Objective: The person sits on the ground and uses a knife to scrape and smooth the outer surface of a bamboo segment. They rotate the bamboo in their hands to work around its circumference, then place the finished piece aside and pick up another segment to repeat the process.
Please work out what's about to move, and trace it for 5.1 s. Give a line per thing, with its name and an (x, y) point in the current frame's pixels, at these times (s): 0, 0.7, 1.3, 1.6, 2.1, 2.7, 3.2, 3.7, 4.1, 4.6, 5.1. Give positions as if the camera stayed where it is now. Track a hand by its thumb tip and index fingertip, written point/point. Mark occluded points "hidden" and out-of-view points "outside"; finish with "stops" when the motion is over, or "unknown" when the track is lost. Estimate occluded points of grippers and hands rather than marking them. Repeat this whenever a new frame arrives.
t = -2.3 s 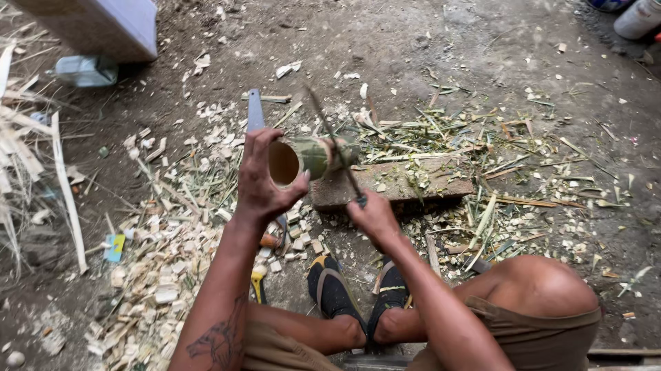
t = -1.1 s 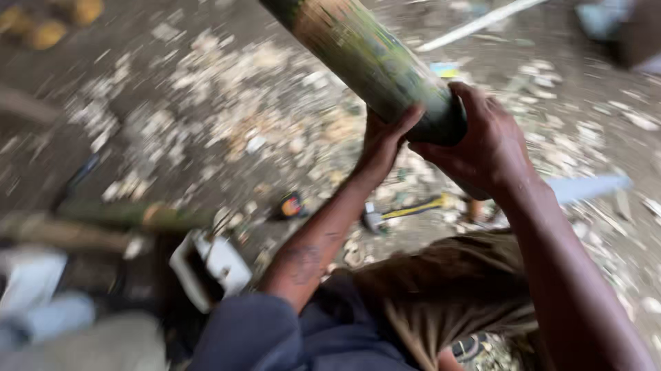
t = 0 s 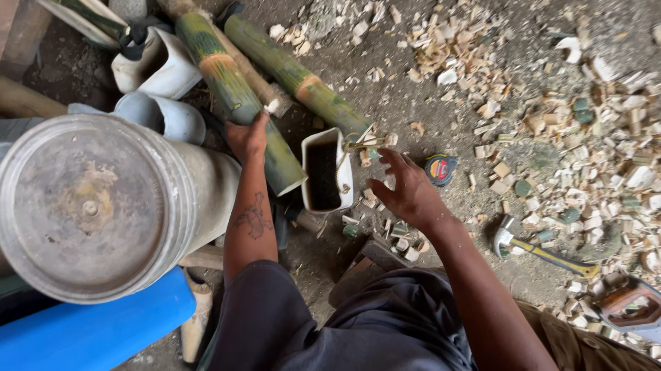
green bamboo segment with scraped yellowish skin: (240, 101) (379, 151) hidden hidden hidden hidden hidden hidden hidden hidden hidden
left hand: (264, 109)/(233, 118) (586, 220)/(587, 210) outside outside outside outside outside outside outside outside outside
right hand: (368, 184)/(380, 149) (616, 270)/(653, 244) outside outside outside outside outside outside outside outside outside

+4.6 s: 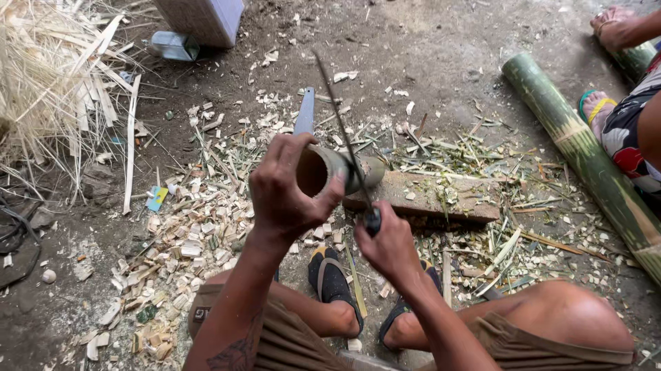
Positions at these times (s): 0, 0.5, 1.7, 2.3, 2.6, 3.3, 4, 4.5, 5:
grey-green bamboo segment: (337, 171) (327, 163) (329, 162) (349, 180) (341, 175) (331, 175) (326, 165) (332, 160) (331, 169)
long knife with dark teal handle: (348, 144) (382, 167) (395, 203) (369, 158) (349, 149) (332, 158) (391, 177) (358, 150) (331, 165)
left hand: (337, 167)/(310, 138) (322, 158)/(300, 125) (313, 144)/(292, 111) (331, 183)/(319, 151) (320, 178)/(308, 144) (312, 167)/(296, 137) (302, 157)/(290, 127) (315, 156)/(299, 127) (308, 154)/(289, 124)
right hand: (358, 216)/(368, 204) (376, 221)/(381, 213) (389, 234)/(398, 234) (368, 220)/(379, 220) (367, 230)/(375, 224) (354, 237)/(361, 230) (382, 217)/(388, 218) (360, 230)/(366, 230) (353, 236)/(362, 224)

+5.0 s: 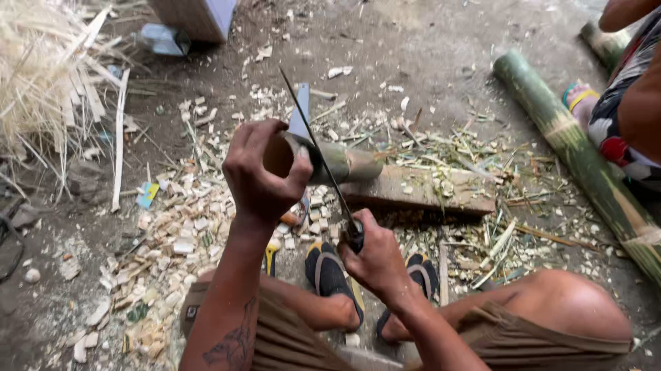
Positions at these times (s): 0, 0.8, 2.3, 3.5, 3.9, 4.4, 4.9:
grey-green bamboo segment: (322, 162) (326, 151) (303, 190) (291, 199) (278, 189) (276, 192) (281, 186)
long knife with dark teal handle: (323, 160) (369, 172) (339, 201) (339, 197) (302, 173) (279, 176) (287, 188)
left hand: (299, 147)/(280, 118) (313, 134)/(293, 111) (302, 201)/(279, 160) (277, 204)/(260, 182) (252, 192)/(231, 177) (254, 188)/(231, 176) (257, 184)/(235, 174)
right hand: (346, 231)/(355, 218) (372, 228)/(380, 227) (347, 244)/(355, 242) (342, 231)/(349, 237) (323, 233)/(326, 237) (322, 235)/(325, 232) (320, 240)/(322, 238)

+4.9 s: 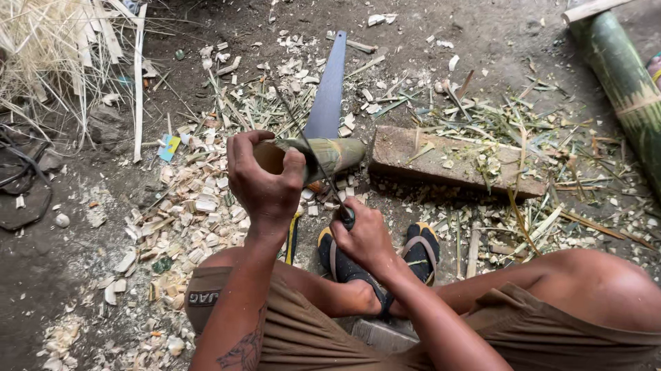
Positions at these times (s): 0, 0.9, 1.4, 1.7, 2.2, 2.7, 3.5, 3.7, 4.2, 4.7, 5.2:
grey-green bamboo segment: (312, 158) (307, 157) (319, 175) (321, 171) (317, 165) (310, 162) (302, 156) (323, 150) stops
long knife with dark teal handle: (315, 160) (352, 158) (361, 170) (342, 175) (352, 158) (333, 150) (370, 179) (370, 168) (317, 144) (343, 142) (358, 157)
left hand: (288, 154)/(264, 141) (296, 165)/(264, 124) (296, 198)/(286, 166) (302, 180)/(289, 155) (299, 165)/(284, 148) (292, 150)/(271, 142) (282, 138)/(244, 136) (317, 155)/(289, 114) (319, 167)/(291, 134) (306, 167)/(292, 148) (304, 157)/(290, 141)
right hand: (345, 217)/(347, 215) (360, 207)/(369, 207) (361, 215)/(367, 225) (355, 216)/(357, 214) (357, 213)/(360, 216) (348, 212)/(353, 216) (374, 218)/(378, 228) (375, 213)/(377, 220) (351, 207)/(355, 204) (353, 199)/(357, 200) (365, 202)/(365, 211)

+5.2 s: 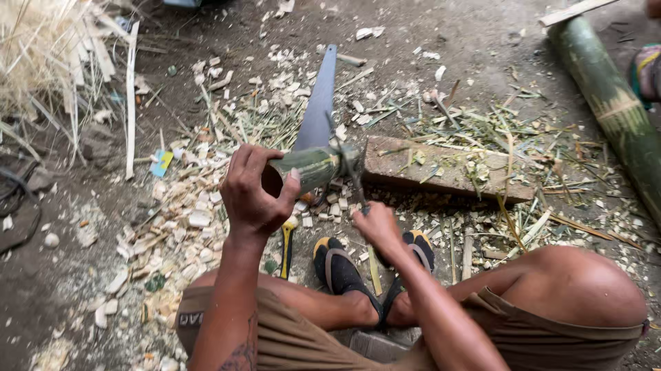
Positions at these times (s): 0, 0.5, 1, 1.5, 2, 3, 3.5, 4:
grey-green bamboo segment: (310, 168) (304, 165) (312, 161) (310, 155) (300, 156) (309, 167) (304, 144) (314, 168)
long knife with dark teal handle: (348, 167) (321, 159) (325, 184) (323, 175) (339, 168) (337, 164) (352, 166) (338, 150)
left hand: (290, 172)/(276, 156) (283, 161)/(269, 150) (287, 154)/(265, 146) (283, 152)/(261, 146) (284, 154)/(243, 133) (298, 167)/(266, 138) (293, 143)/(253, 117) (299, 182)/(280, 147)
right hand: (356, 212)/(357, 221) (345, 216)/(346, 216) (341, 227)/(344, 221) (342, 222)/(346, 216) (352, 215)/(359, 211) (351, 220)/(348, 217) (358, 211)/(364, 217) (347, 217)/(349, 214)

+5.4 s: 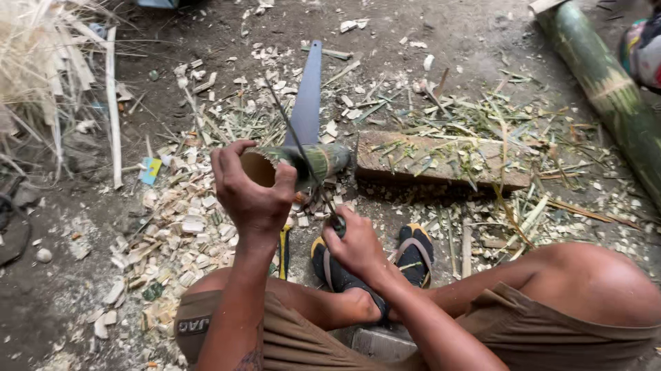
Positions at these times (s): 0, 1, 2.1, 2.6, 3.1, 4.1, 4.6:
grey-green bamboo segment: (299, 166) (299, 180) (297, 172) (306, 178) (307, 182) (321, 131) (285, 84)
long knife with dark teal handle: (305, 157) (298, 166) (348, 176) (318, 191) (343, 170) (355, 190) (400, 187)
left hand: (277, 168)/(246, 149) (289, 192)/(258, 158) (277, 171)/(245, 147) (289, 192)/(262, 161) (300, 200)/(276, 164) (345, 159)/(314, 114) (320, 78)/(231, 68)
right hand: (332, 224)/(335, 217) (333, 225)/(338, 220) (347, 215)/(350, 223) (335, 227)/(340, 220) (351, 220)/(352, 222) (355, 216)/(359, 226) (392, 216)/(392, 225)

